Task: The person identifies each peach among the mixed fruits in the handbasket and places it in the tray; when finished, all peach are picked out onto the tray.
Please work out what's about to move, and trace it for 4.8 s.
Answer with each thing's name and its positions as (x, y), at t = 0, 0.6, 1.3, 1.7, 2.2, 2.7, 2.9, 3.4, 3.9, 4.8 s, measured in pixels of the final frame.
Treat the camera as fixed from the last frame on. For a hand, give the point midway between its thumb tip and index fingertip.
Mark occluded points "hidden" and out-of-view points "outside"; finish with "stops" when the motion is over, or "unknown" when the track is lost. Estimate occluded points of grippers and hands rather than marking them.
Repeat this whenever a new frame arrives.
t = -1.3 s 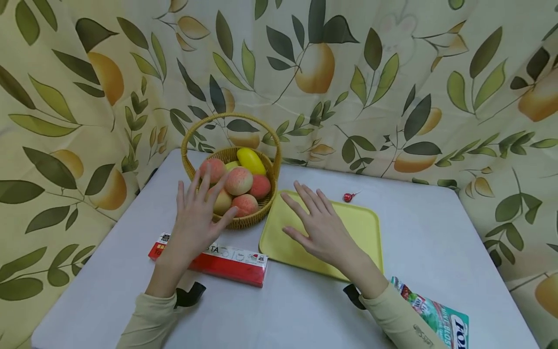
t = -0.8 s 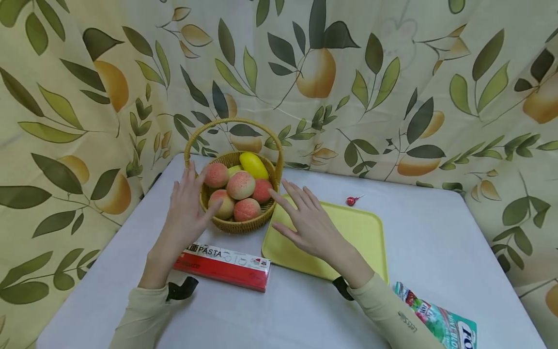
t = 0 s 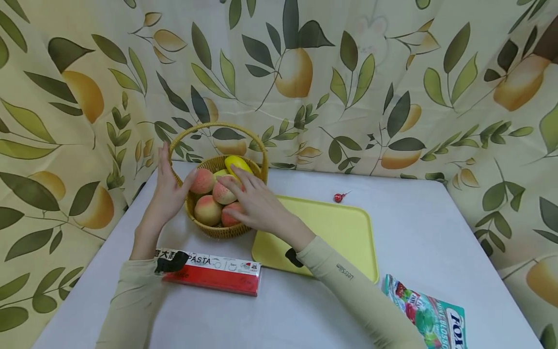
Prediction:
pink and cream peach: (224, 191) (221, 191) (229, 188) (246, 192) (271, 191) (284, 199) (284, 199) (280, 203) (278, 203) hidden
right hand: (232, 194) (221, 194) (232, 193) (249, 194) (272, 193) (288, 198) (287, 199) (282, 203) (282, 201) (273, 195)

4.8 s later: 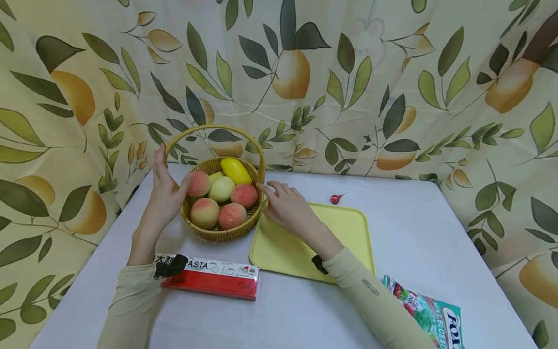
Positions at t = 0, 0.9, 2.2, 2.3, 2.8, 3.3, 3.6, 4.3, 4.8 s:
rosy pink peach: (198, 183) (198, 183) (202, 184) (208, 187) (237, 195) (281, 207) (314, 206) (315, 209) (312, 211)
right hand: (271, 197) (203, 188) (207, 188) (212, 189) (241, 198) (287, 208) (318, 207) stops

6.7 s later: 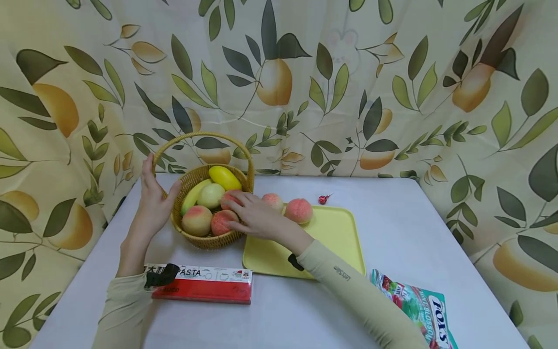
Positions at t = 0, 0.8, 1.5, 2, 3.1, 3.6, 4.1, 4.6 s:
yellow peach with red blush: (197, 221) (192, 221) (194, 217) (238, 206) (343, 212) (338, 215) stops
right hand: (234, 213) (198, 224) (201, 219) (239, 210) (345, 211) (347, 217) (346, 217) (339, 206)

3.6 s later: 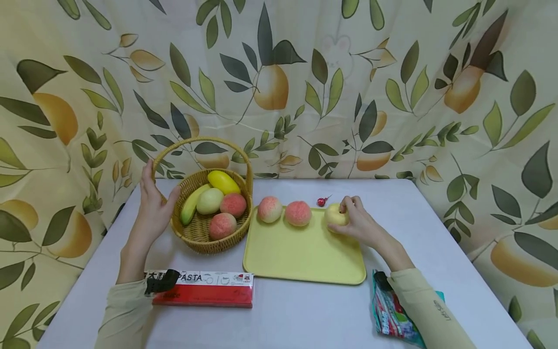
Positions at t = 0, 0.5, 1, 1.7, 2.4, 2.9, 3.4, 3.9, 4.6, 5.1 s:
rosy pink peach: (222, 226) (222, 226) (222, 226) (222, 226) (222, 226) (218, 227) (215, 226) (229, 217) (276, 222) (276, 240)
right hand: (346, 219) (344, 219) (337, 208) (269, 216) (220, 223) (219, 230) (218, 227) (233, 217) (279, 225) (279, 242)

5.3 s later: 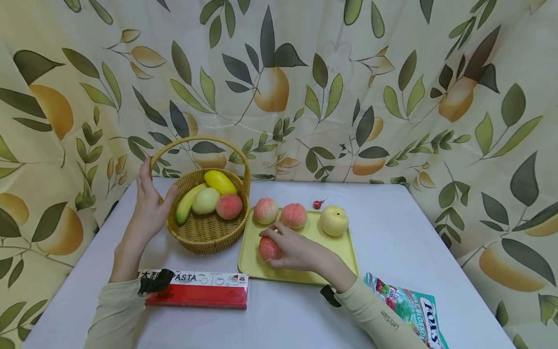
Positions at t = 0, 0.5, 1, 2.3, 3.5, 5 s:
rosy pink peach: (229, 207) (229, 207) (229, 207) (224, 205) (226, 208) (331, 238)
right hand: (275, 248) (275, 244) (276, 242) (223, 201) (232, 208) (338, 237)

